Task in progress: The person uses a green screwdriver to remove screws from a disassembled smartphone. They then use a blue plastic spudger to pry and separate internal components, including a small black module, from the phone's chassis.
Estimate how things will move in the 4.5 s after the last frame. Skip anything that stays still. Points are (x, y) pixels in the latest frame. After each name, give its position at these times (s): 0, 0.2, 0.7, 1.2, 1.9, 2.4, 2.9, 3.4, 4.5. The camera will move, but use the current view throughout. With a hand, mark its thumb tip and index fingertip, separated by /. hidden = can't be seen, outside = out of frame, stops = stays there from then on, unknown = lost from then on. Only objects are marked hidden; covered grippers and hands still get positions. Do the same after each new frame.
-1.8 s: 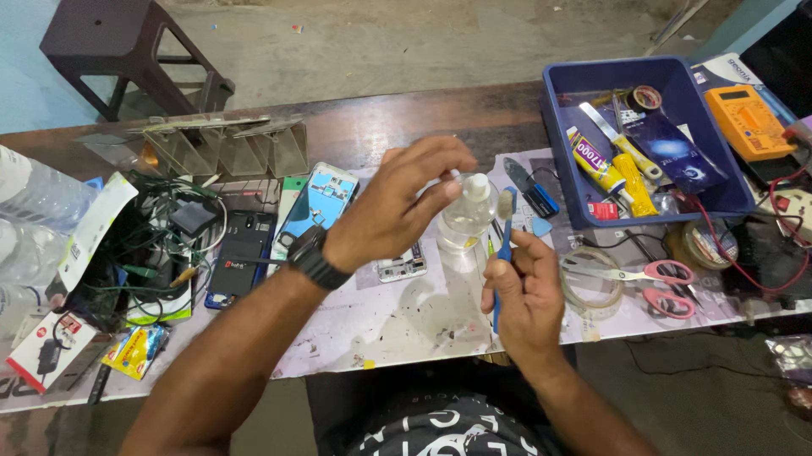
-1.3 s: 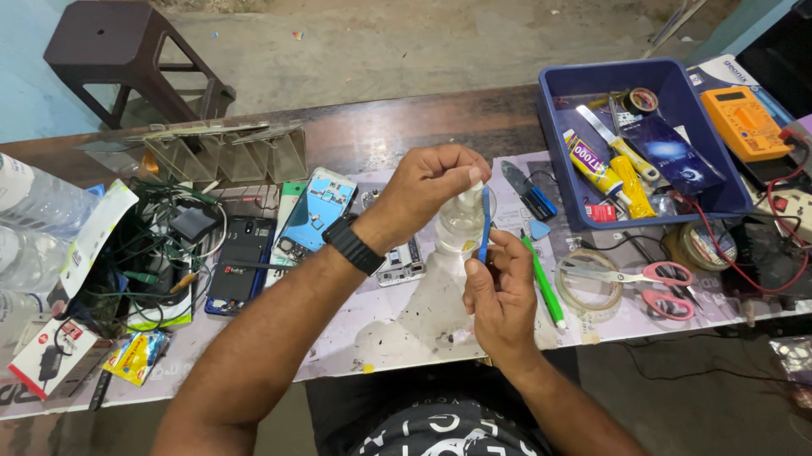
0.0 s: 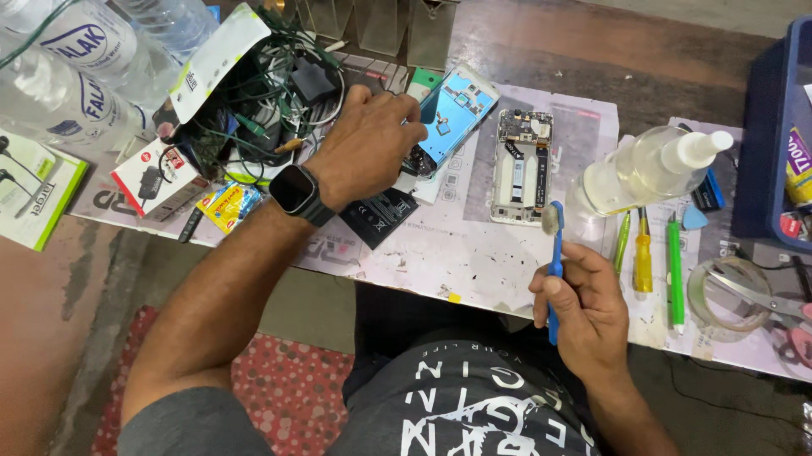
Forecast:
blue toothbrush: (556, 269) (554, 269) (550, 267) (548, 268) (537, 267) (538, 267) (540, 266) (564, 234) (600, 228)
left hand: (402, 143)/(420, 140) (411, 152)/(419, 134) (427, 164)/(437, 155) (428, 157)/(440, 144) (430, 172)/(410, 147) (414, 163)/(413, 153) (436, 165)/(429, 162) (519, 243)/(509, 241) (507, 264)/(543, 228)
right hand: (552, 283)/(560, 247) (552, 282)/(558, 247) (548, 279)/(554, 243) (546, 281)/(551, 244) (534, 279)/(538, 244) (535, 278)/(538, 243) (539, 280)/(543, 244) (536, 239)/(562, 199) (544, 239)/(581, 193)

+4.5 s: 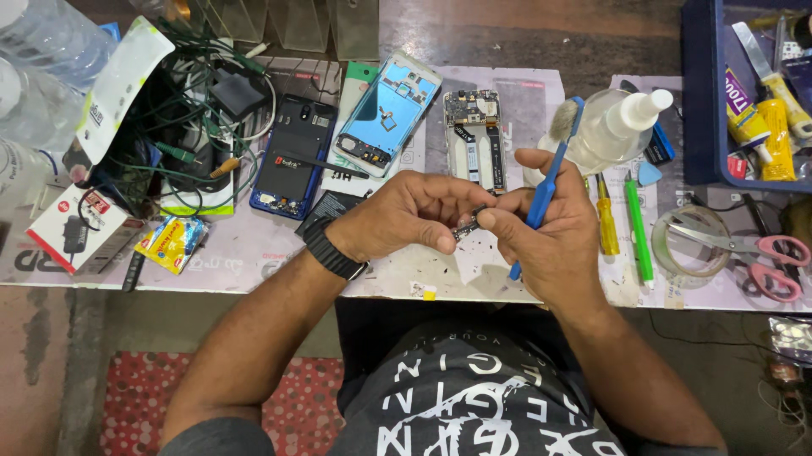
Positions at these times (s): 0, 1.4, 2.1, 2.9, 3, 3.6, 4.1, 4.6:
blue toothbrush: (543, 194) (492, 239) (491, 249) (455, 231) (465, 226) (504, 235) (558, 238) (539, 240)
small black circuit board: (467, 225) (455, 208) (459, 205) (442, 146) (436, 146) (452, 161) (433, 161) (436, 167)
left hand: (454, 250)/(487, 203) (437, 241)/(468, 188) (437, 248)/(467, 192) (455, 178)/(443, 122) (451, 179)/(438, 125) (455, 197)/(453, 136) (423, 189)/(438, 133) (424, 183)/(440, 148)
right hand: (489, 215)/(519, 159) (491, 264)/(486, 227) (499, 260)/(497, 223) (461, 245)/(457, 210) (463, 246)/(459, 210) (493, 253)/(492, 216) (551, 245)/(561, 224) (533, 253)/(542, 230)

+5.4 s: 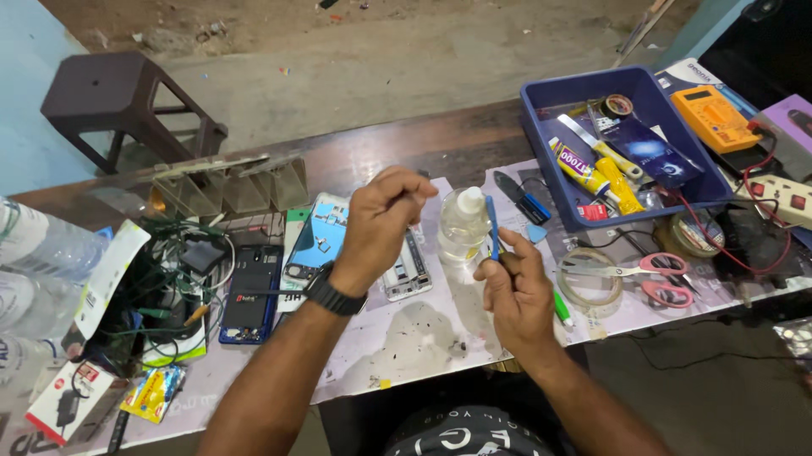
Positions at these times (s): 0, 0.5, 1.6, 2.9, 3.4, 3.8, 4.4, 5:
blue toothbrush: (495, 251) (484, 251) (429, 301) (416, 299) (416, 298) (425, 303) (421, 298) (418, 298)
left hand: (420, 197)/(429, 197) (471, 191)/(471, 182) (376, 262)/(390, 246) (388, 267)/(400, 255) (391, 269)/(403, 256) (385, 267)/(401, 257) (388, 265)/(403, 255) (393, 262)/(399, 249)
right hand: (490, 266)/(502, 232) (475, 267)/(492, 237) (434, 314)/(423, 287) (428, 315)/(412, 294) (429, 316)/(415, 294) (434, 316)/(420, 296) (432, 314)/(414, 293) (426, 315)/(412, 292)

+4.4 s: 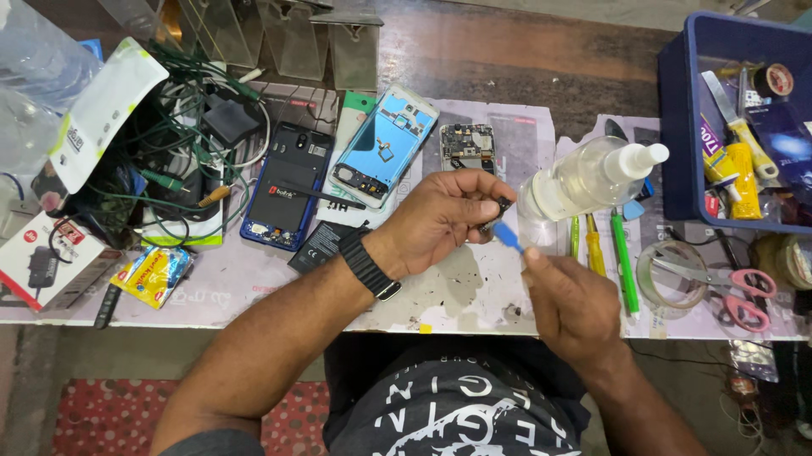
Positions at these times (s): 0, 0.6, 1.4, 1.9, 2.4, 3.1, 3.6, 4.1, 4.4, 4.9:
blue toothbrush: (525, 255) (524, 254) (538, 256) (512, 249) (521, 241) (514, 251) (542, 236) (536, 238) (595, 232) (577, 214)
small black circuit board: (494, 217) (489, 206) (491, 204) (492, 205) (492, 207) (496, 209) (505, 217) (505, 221) (517, 225) (514, 217)
left hand: (493, 205)/(511, 197) (491, 200)/(502, 186) (491, 198)/(504, 181) (488, 197)/(501, 185) (488, 201)/(503, 188) (492, 207)/(507, 196) (501, 215)/(518, 195) (508, 229)/(523, 191) (512, 238)/(520, 173) (508, 232)/(509, 219)
right hand: (527, 274)/(526, 249) (523, 275)/(527, 247) (534, 274)/(541, 247) (523, 267)/(522, 239) (527, 261)/(526, 239) (528, 262)/(521, 242) (549, 259)/(553, 232) (554, 260)/(551, 230) (552, 244)/(572, 200) (535, 231)/(553, 190)

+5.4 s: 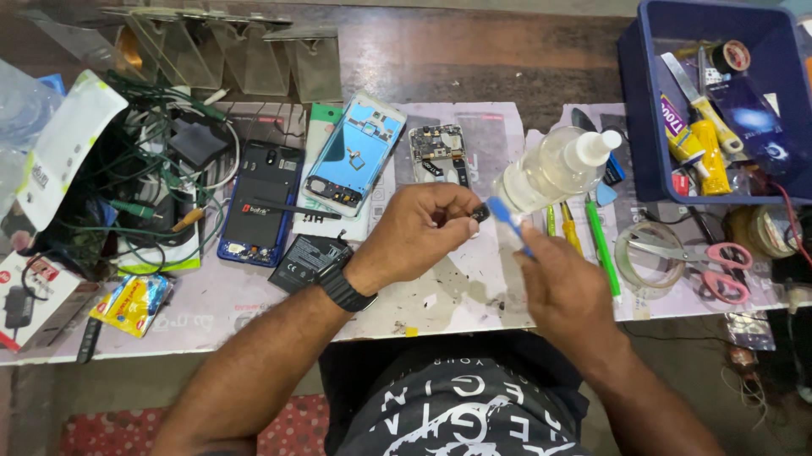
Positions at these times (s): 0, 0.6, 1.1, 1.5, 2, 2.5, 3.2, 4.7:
blue toothbrush: (521, 236) (521, 231) (508, 235) (610, 249) (660, 87) (636, 102) (470, 137) (480, 151)
small black circuit board: (480, 213) (480, 210) (479, 212) (465, 198) (462, 192) (458, 177) (424, 147) (428, 161)
clear spray bottle: (553, 168) (553, 168) (553, 168) (553, 168) (608, 82) (570, 79) stops
left hand: (476, 225)/(479, 223) (474, 224)/(477, 220) (470, 226)/(479, 219) (457, 210)/(460, 202) (454, 202)/(455, 195) (451, 186)/(454, 178) (422, 154)/(427, 152) (426, 169)/(430, 165)
right hand: (520, 260)/(526, 230) (521, 255)/(521, 224) (521, 251)/(512, 223) (556, 212)/(612, 184) (558, 111)/(637, 60) (587, 125)/(606, 96) (480, 147)/(461, 134) (502, 150)/(476, 141)

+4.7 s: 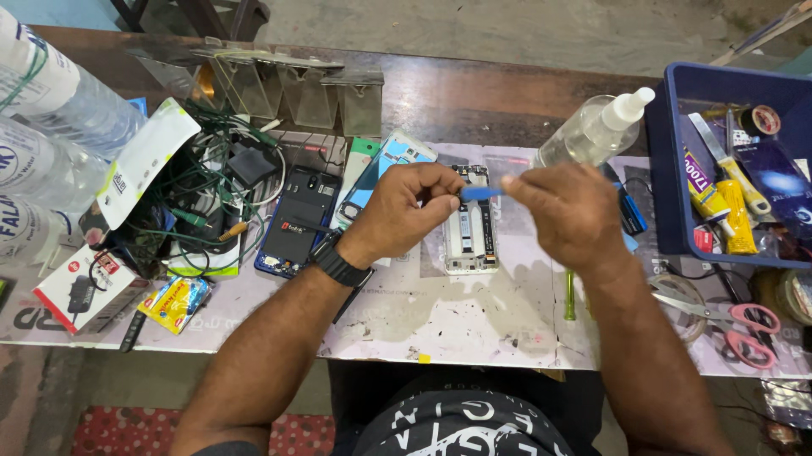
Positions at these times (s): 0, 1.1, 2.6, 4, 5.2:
blue toothbrush: (506, 191) (510, 187) (535, 200) (503, 217) (526, 198)
small black circuit board: (458, 196) (460, 195) (484, 230) (465, 195) (460, 185)
left hand: (456, 204)/(460, 200) (456, 203)/(463, 195) (479, 262)/(506, 209) (456, 225)/(479, 176) (462, 217)/(467, 164)
right hand: (527, 191)/(504, 182) (523, 189)/(510, 178) (495, 219)/(515, 189) (509, 225)/(507, 206) (513, 203)/(519, 187)

